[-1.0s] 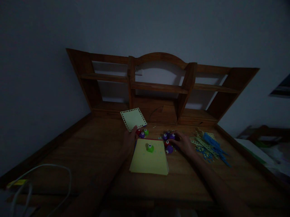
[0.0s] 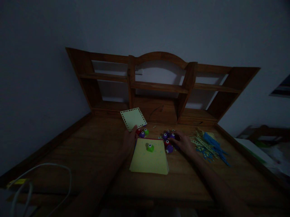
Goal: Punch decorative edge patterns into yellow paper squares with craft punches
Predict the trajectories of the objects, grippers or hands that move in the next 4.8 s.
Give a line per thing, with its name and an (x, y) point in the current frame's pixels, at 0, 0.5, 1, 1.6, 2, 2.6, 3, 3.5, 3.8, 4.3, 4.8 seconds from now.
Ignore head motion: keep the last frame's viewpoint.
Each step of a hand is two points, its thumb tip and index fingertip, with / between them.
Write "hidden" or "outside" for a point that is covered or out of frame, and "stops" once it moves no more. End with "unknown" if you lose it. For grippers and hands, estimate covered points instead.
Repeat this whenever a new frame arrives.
yellow paper square with punched border: (134, 119) (134, 119) (134, 119) (134, 118) (134, 118) (137, 118) (133, 122) (141, 122) (145, 123) stops
left hand: (137, 127)/(137, 135) (137, 127)/(137, 135) (138, 127)/(139, 132) (141, 129)/(140, 129) (141, 129)/(140, 129) (142, 128)/(141, 128) (140, 130)/(141, 135) (146, 130)/(147, 137) (149, 134)/(150, 139) (150, 136)/(152, 140) (150, 136)/(153, 140)
right hand: (171, 138)/(170, 134) (171, 138)/(170, 133) (171, 138)/(170, 134) (171, 138)/(170, 134) (171, 139)/(170, 135) (182, 131)/(179, 127) (177, 133)/(176, 131) (177, 136)/(178, 135) stops

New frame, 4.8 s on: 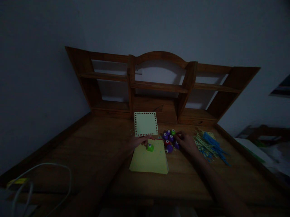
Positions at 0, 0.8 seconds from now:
right hand: (176, 136)/(176, 136) (176, 135)/(176, 129)

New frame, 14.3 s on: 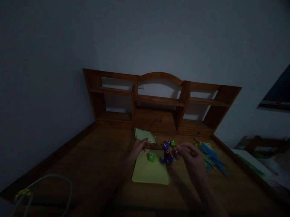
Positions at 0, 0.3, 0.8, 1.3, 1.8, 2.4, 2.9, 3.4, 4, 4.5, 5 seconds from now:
yellow paper square with punched border: (145, 136) (145, 132) (145, 130) (140, 129) (138, 130) (147, 132) (148, 133) (148, 134) (149, 134) (151, 136) (151, 137)
purple craft punch: (162, 159) (162, 159) (162, 159) (162, 159) (163, 159) (170, 142) (162, 146) stops
left hand: (148, 138)/(148, 147) (149, 137)/(149, 146) (149, 137)/(150, 146) (143, 135)/(145, 146) (142, 134)/(146, 140) (152, 142)/(151, 148) (154, 143)/(152, 147) unknown
right hand: (178, 148)/(179, 148) (172, 140)/(173, 139) (166, 146)/(166, 148) (165, 150)/(164, 153) (163, 164)/(160, 157) (167, 142)/(167, 138) (161, 150)/(162, 143) (161, 152)/(161, 145) (161, 152)/(162, 145) (161, 150)/(162, 144) (163, 146)/(161, 145)

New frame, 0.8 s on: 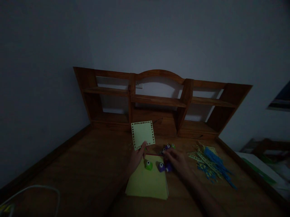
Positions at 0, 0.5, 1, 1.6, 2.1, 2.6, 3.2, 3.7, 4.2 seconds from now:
yellow paper square with punched border: (143, 134) (137, 134) (134, 134) (144, 137) (145, 138) (145, 139) (146, 139) (148, 142) (148, 142)
purple craft punch: (161, 167) (161, 167) (161, 167) (169, 148) (161, 152) stops
left hand: (146, 142)/(147, 152) (140, 140)/(142, 152) (139, 139)/(143, 145) (150, 148)/(149, 154) (151, 149)/(150, 154) unknown
right hand: (166, 153)/(165, 155) (164, 158)/(163, 161) (161, 174)/(159, 165) (167, 150)/(166, 143) (160, 158)/(161, 150) (159, 160)/(160, 151) (159, 161)/(160, 152) (159, 159)/(161, 151) (162, 154)/(160, 151)

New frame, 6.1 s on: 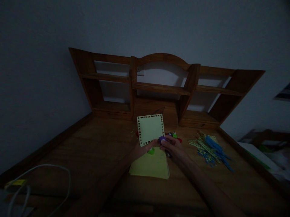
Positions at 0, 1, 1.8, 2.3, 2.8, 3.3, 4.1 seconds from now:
yellow paper square with punched border: (151, 129) (148, 125) (149, 126) (148, 126) stops
purple craft punch: (162, 140) (160, 139) (161, 139) (161, 139) (162, 139) (167, 137) (170, 137)
left hand: (157, 140)/(156, 134) (154, 135)/(155, 140) (154, 136)/(154, 143) (154, 136)/(155, 143) (154, 135)/(155, 142) stops
right hand: (162, 142)/(161, 139) (160, 144)/(159, 138) (160, 143)/(159, 138) (161, 144)/(160, 138) (162, 140)/(160, 137) (170, 134)/(166, 136) (173, 131)/(166, 134)

